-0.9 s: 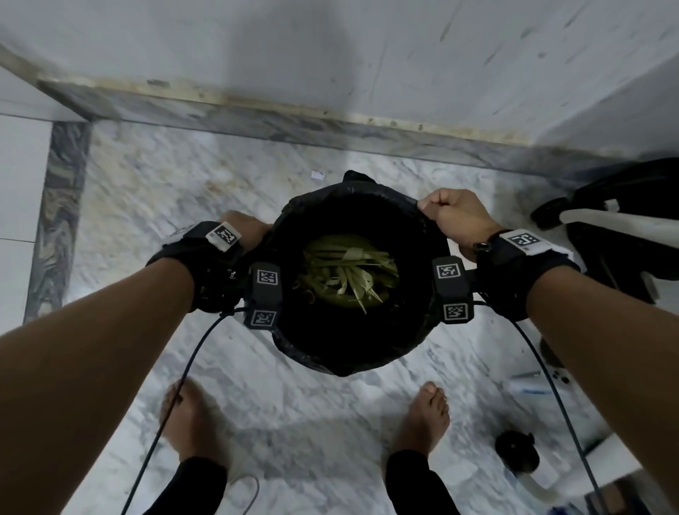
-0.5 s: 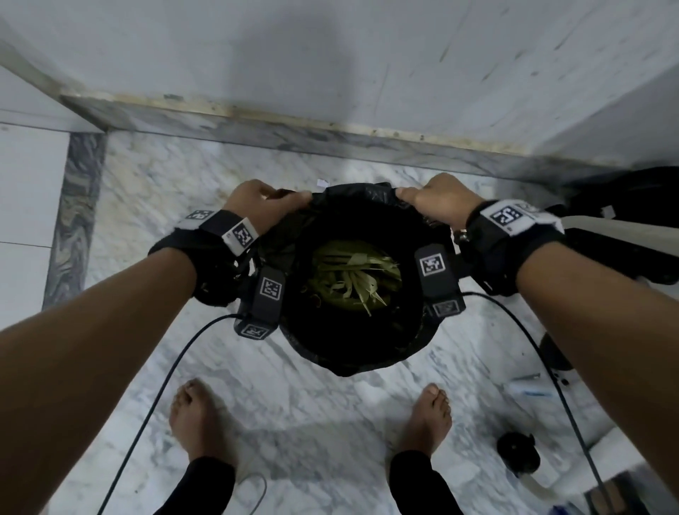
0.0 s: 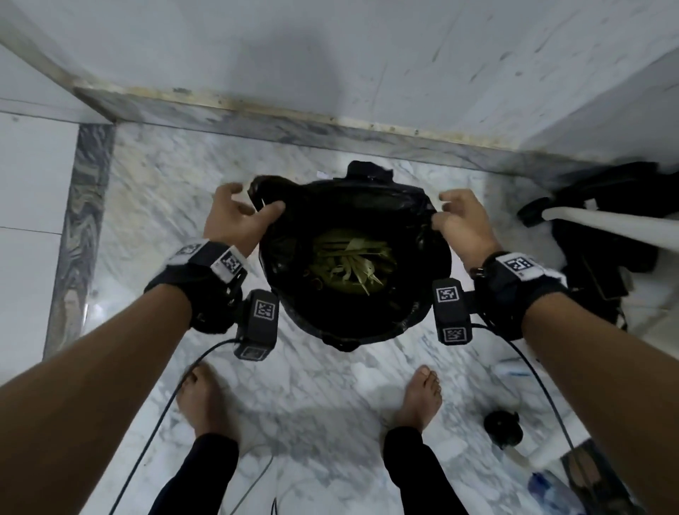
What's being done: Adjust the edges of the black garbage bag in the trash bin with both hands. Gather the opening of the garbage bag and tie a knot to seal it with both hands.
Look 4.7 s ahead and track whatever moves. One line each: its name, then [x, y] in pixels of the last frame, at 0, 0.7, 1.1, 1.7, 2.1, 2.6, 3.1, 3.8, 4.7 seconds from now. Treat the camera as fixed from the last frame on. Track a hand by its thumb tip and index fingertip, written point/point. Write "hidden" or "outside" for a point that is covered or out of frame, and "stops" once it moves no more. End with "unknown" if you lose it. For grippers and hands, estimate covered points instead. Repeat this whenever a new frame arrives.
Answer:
black garbage bag: [352, 260] [356, 258] [358, 258] [354, 259] [360, 257] [370, 263] [351, 288] [353, 291] [364, 264]
left hand: [277, 200]/[247, 186] [295, 309]/[286, 323] [327, 330]/[312, 326] [301, 281]/[260, 276] [283, 241]/[273, 249] [256, 212]/[250, 232] [341, 268]/[350, 250] [330, 260]/[324, 247] [279, 222]/[285, 241]
right hand: [433, 220]/[433, 199] [426, 306]/[424, 311] [395, 334]/[395, 329] [426, 291]/[420, 300] [466, 256]/[480, 261] [480, 219]/[490, 224] [365, 281]/[371, 258] [363, 249]/[367, 220] [461, 251]/[449, 264]

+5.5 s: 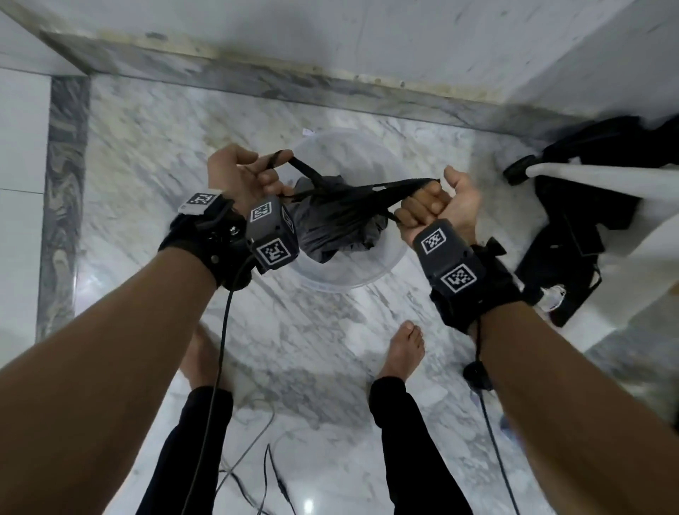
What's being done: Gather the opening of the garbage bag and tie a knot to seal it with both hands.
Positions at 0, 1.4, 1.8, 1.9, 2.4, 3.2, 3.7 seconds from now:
black garbage bag: [339, 216] [328, 226] [332, 218] [333, 218] [335, 217] stops
left hand: [261, 159]/[294, 159] [328, 170]/[337, 157] [304, 174]/[300, 171] [300, 171]/[292, 166] [286, 175]/[280, 177] [275, 212]/[275, 204] [276, 215]/[277, 207]
right hand: [442, 171]/[439, 196] [320, 199]/[314, 170] [347, 185]/[364, 189] [356, 185]/[371, 187] [407, 189]/[407, 189] [416, 227]/[411, 218] [419, 229]/[414, 222]

